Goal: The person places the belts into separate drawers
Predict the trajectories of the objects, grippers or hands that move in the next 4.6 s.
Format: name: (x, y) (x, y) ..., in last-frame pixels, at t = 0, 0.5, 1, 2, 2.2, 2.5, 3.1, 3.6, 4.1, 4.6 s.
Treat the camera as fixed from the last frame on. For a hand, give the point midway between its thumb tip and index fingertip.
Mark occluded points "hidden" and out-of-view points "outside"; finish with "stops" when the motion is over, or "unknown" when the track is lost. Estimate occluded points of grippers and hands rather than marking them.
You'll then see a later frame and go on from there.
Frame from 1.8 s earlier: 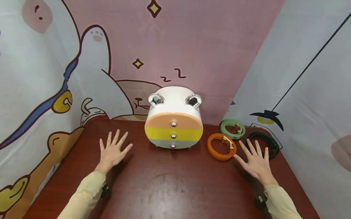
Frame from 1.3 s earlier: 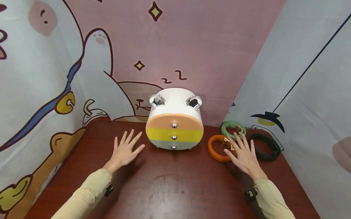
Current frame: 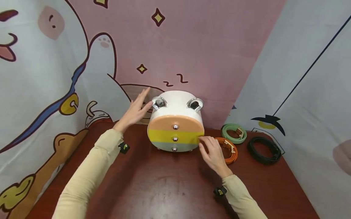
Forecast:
left hand: (155, 94) (164, 100) (165, 103) stops
right hand: (203, 141) (197, 144) (190, 142) (180, 130) (179, 129) (178, 127) (179, 127) (179, 133) (179, 137) (178, 140)

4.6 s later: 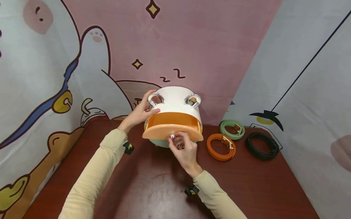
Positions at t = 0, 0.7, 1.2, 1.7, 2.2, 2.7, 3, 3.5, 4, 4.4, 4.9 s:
peach-orange drawer with silver knob: (172, 127) (172, 128) (172, 128) (172, 131) (172, 132) (172, 134) stops
right hand: (176, 138) (175, 141) (175, 140) (175, 145) (177, 149) (176, 154) (176, 156) (176, 158) (177, 160) (182, 164) (198, 159)

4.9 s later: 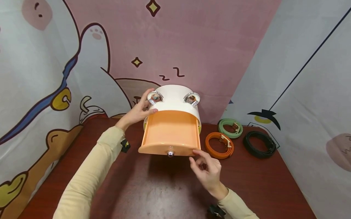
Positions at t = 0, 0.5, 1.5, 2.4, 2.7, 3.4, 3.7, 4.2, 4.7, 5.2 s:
coiled orange belt: (219, 145) (219, 145) (219, 145) (219, 145) (219, 145) (219, 145) (219, 145) (222, 143) (222, 142) (225, 140)
right hand: (197, 156) (208, 149) (224, 135) (235, 134) (236, 135) (234, 142) (234, 143) (236, 142) (238, 140) (241, 138)

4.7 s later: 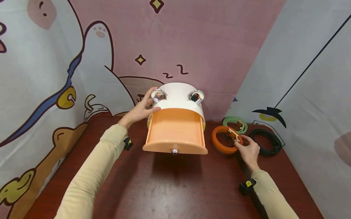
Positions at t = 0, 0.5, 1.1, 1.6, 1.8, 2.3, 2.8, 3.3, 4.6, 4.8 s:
coiled orange belt: (227, 140) (230, 138) (234, 131) (233, 125) (230, 124) (225, 121) (218, 121) (209, 120) (185, 121) (184, 122)
right hand: (242, 138) (246, 136) (249, 127) (249, 119) (247, 117) (242, 114) (235, 113) (226, 111) (200, 112) (199, 113)

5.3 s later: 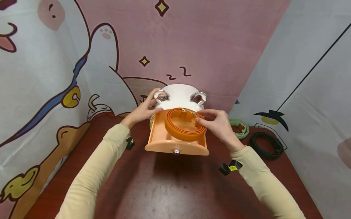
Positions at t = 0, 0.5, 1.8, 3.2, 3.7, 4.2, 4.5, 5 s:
right hand: (200, 116) (199, 117) (196, 118) (195, 120) (197, 121) (198, 123) stops

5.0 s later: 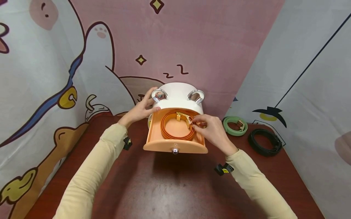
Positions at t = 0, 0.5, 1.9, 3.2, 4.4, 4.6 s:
peach-orange drawer with silver knob: (175, 143) (175, 143) (175, 143) (174, 137) (174, 130) (174, 128)
right hand: (196, 124) (197, 125) (189, 148) (178, 148) (180, 140) (180, 138)

